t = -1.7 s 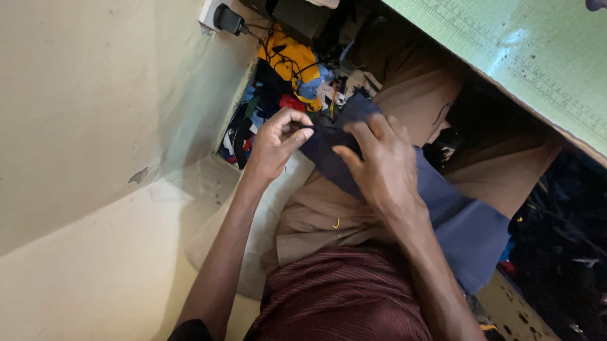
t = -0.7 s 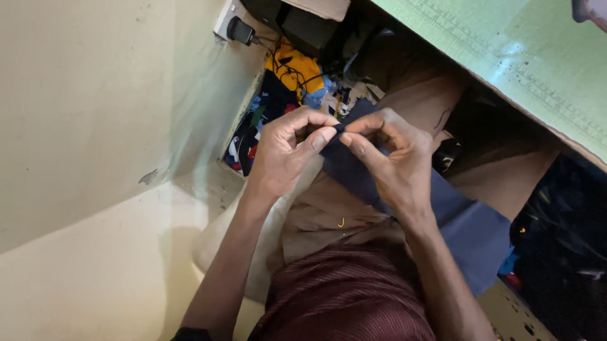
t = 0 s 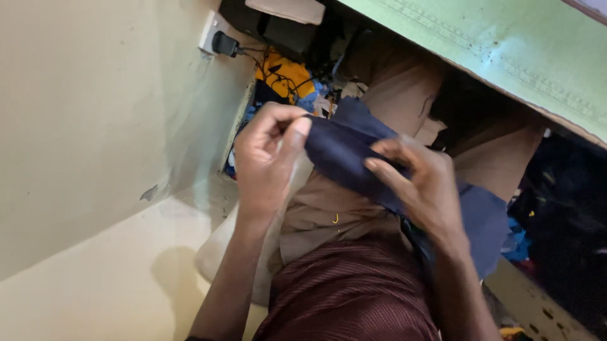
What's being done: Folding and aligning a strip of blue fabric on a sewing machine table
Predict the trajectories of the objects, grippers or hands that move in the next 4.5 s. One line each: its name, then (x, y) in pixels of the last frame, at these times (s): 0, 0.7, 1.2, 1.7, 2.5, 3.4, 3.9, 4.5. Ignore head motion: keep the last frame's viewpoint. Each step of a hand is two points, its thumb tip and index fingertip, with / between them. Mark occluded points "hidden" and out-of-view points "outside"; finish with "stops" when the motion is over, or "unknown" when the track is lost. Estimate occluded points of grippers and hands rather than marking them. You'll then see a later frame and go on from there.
navy blue fabric strip: (370, 175) (396, 177) (414, 133) (457, 98) (470, 88) (492, 41) (475, 65) (526, 45)
left hand: (302, 119)/(309, 114) (297, 127)/(289, 126) (273, 14)/(265, 28) unknown
right hand: (368, 161)/(373, 149) (441, 186)/(446, 171) (471, 194)/(479, 187) (420, 175)/(437, 200) (426, 154)/(438, 177) (456, 127)/(455, 136) (422, 166)/(424, 163) (427, 167)/(418, 180)

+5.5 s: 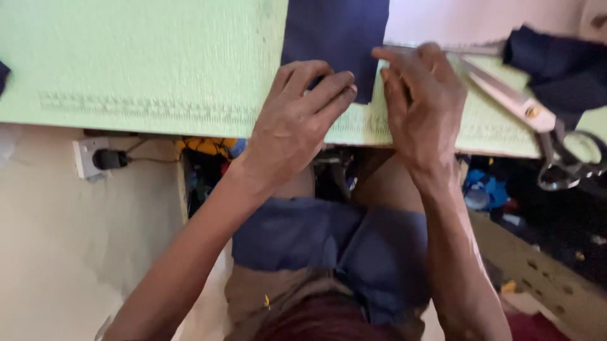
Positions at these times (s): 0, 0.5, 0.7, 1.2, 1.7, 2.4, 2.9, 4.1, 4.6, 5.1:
navy blue fabric strip: (337, 242) (337, 242) (337, 242) (337, 242) (245, 289) (252, 281) (227, 291) outside outside outside
left hand: (343, 95)/(354, 85) (360, 108)/(363, 99) (354, 120)/(358, 107) (215, 227)/(223, 217) (232, 239)/(230, 229) (241, 223)/(234, 213) (215, 228)/(212, 223) (180, 261)/(175, 243) (173, 277)/(176, 262) (124, 300)/(127, 285)
right hand: (389, 60)/(381, 47) (430, 70)/(432, 81) (447, 85)/(434, 78) (262, 251)/(259, 244) (247, 236)/(243, 232) (248, 250)/(248, 234) (222, 234)/(226, 231) (197, 267)/(192, 261) (191, 265)/(197, 253) (269, 267)/(267, 249)

